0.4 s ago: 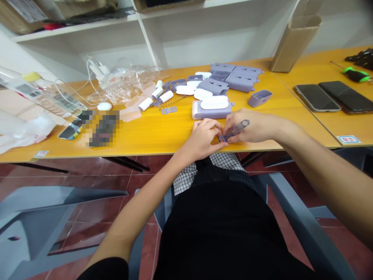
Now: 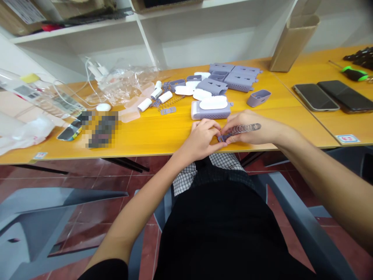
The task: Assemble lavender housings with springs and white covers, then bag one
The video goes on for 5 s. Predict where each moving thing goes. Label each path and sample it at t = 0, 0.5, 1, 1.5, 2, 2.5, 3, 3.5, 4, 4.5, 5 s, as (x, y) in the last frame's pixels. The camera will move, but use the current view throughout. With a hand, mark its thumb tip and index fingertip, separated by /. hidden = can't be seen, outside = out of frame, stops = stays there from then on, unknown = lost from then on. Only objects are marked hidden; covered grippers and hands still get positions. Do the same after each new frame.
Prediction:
metal coil spring: (241, 130) (252, 126) (234, 123) (227, 123) (229, 131) (236, 128) (235, 133) (225, 134) (216, 142) (229, 131) (228, 133)
small lavender plate: (221, 138) (225, 139) (232, 139) (228, 139) (227, 141) (226, 142) (224, 143) (223, 143) (224, 143) (222, 145) (221, 145)
left hand: (227, 145)/(222, 140) (227, 145)/(221, 139) (228, 144)/(229, 144) (227, 143)/(224, 147) (227, 149)/(222, 150) (226, 147)/(219, 150) (223, 149)/(217, 152) (221, 154)/(217, 153) (220, 151)/(217, 152) (220, 151)/(215, 153) (220, 151)/(213, 153)
right hand: (224, 143)/(222, 142) (227, 142)/(227, 138) (230, 143)/(228, 137) (234, 143)/(227, 135) (232, 145)/(227, 140) (227, 150)/(221, 142) (226, 149)/(221, 144) (226, 149)/(223, 144) (226, 148)/(222, 144) stops

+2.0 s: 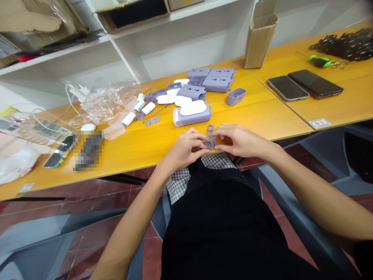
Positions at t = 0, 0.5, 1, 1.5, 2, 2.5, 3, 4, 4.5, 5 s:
metal coil spring: (210, 134) (217, 130) (217, 135) (208, 137) (201, 146) (211, 134) (210, 136) (212, 135) (209, 133) (199, 128)
small lavender plate: (210, 144) (209, 145) (207, 147) (206, 147) (208, 146) (206, 148) (205, 149) (203, 149) (203, 149) (202, 140)
left hand: (210, 152)/(207, 153) (209, 151)/(203, 154) (207, 153)/(201, 157) (205, 158)/(202, 158) (204, 155)/(201, 157) (204, 155)/(199, 158) (204, 156)/(198, 158) (201, 156)/(196, 160) (204, 156)/(200, 156) (199, 147)/(199, 143)
right hand: (214, 148)/(209, 143) (211, 153)/(205, 146) (210, 152)/(205, 148) (210, 152)/(207, 148) (210, 151)/(206, 147) (210, 152)/(205, 147) (209, 152)/(204, 147) (205, 153)/(202, 147) (205, 154)/(203, 148) (207, 143)/(206, 139)

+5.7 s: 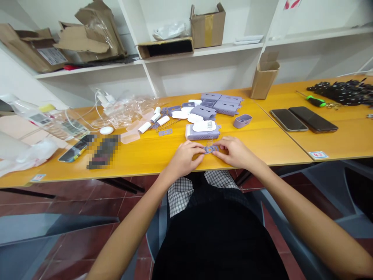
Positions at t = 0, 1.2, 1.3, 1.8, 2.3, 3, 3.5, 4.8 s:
left hand: (204, 155)/(207, 153) (192, 149)/(194, 148) (189, 148)/(190, 145) (190, 149)/(185, 138) (190, 150)/(186, 138) (191, 150)/(187, 138) (190, 150)/(186, 138) (205, 154)/(205, 139)
right hand: (214, 151)/(213, 149) (222, 147)/(224, 135) (221, 147)/(224, 135) (220, 147)/(222, 134) (220, 148)/(222, 135) (221, 148)/(223, 135) (221, 148)/(223, 136) (241, 128)/(238, 118)

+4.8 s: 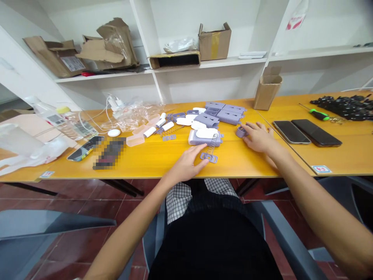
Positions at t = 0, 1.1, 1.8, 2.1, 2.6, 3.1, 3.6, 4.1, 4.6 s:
small lavender plate: (209, 157) (215, 164) (209, 164) stops
lavender end cap: (242, 131) (231, 134) (226, 132) (226, 132) (225, 133) stops
left hand: (207, 161)/(208, 146) (211, 163)/(214, 164) (205, 158)/(207, 163) stops
right hand: (244, 137)/(241, 127) (233, 136)/(224, 127) (227, 138)/(221, 125) (227, 138)/(221, 125) (227, 138)/(222, 127) stops

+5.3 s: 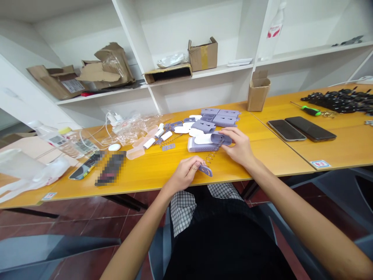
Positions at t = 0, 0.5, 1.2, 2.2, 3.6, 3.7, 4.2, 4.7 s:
metal coil spring: (213, 153) (213, 154) (210, 154) (207, 153) (200, 156) (200, 156) (206, 154) (226, 134)
small lavender plate: (205, 170) (205, 168) (203, 167) (196, 161) (192, 162) (192, 162) (195, 163) hidden
lavender end cap: (221, 139) (221, 140) (219, 142) (220, 143) (210, 147) (211, 148) (219, 145) (244, 133)
left hand: (201, 163)/(205, 168) (201, 161)/(205, 166) (198, 160)/(206, 163) (195, 153)/(198, 158) (206, 157)/(203, 158) (206, 157)/(203, 158) (203, 155)/(198, 150) (204, 152)/(202, 136)
right hand: (224, 143)/(217, 134) (223, 143)/(216, 135) (222, 145)/(215, 137) (221, 147)/(218, 140) (210, 155)/(218, 149) (209, 155)/(214, 150) (217, 143)/(222, 140) (243, 128)/(247, 126)

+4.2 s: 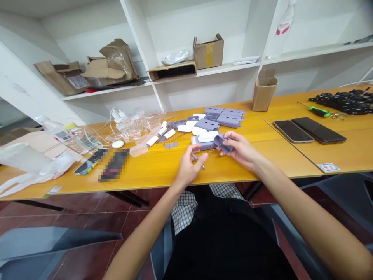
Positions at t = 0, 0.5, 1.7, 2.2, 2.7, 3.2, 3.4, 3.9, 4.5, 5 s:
metal coil spring: (210, 153) (230, 133) (221, 140) (222, 140) hidden hidden hidden hidden hidden hidden
lavender end cap: (223, 144) (248, 132) (237, 138) (239, 138) (225, 145) (221, 147) (221, 146) (222, 148) stops
lavender housing with white cover: (206, 140) (208, 140) (195, 149) (195, 148) (198, 150) (199, 151) stops
left hand: (206, 154)/(202, 148) (207, 151)/(205, 134) (193, 160)/(188, 142) (192, 159)/(187, 142) (195, 162)/(191, 144) (196, 163)/(190, 143) (195, 163)/(191, 143) stops
right hand: (221, 142)/(226, 139) (248, 127)/(252, 125) (234, 135)/(238, 133) (236, 134)/(239, 131) (220, 140)/(224, 136) (217, 141)/(220, 135) (216, 141)/(219, 135) (215, 143)/(217, 139) (214, 147)/(216, 141) (211, 148)/(213, 140)

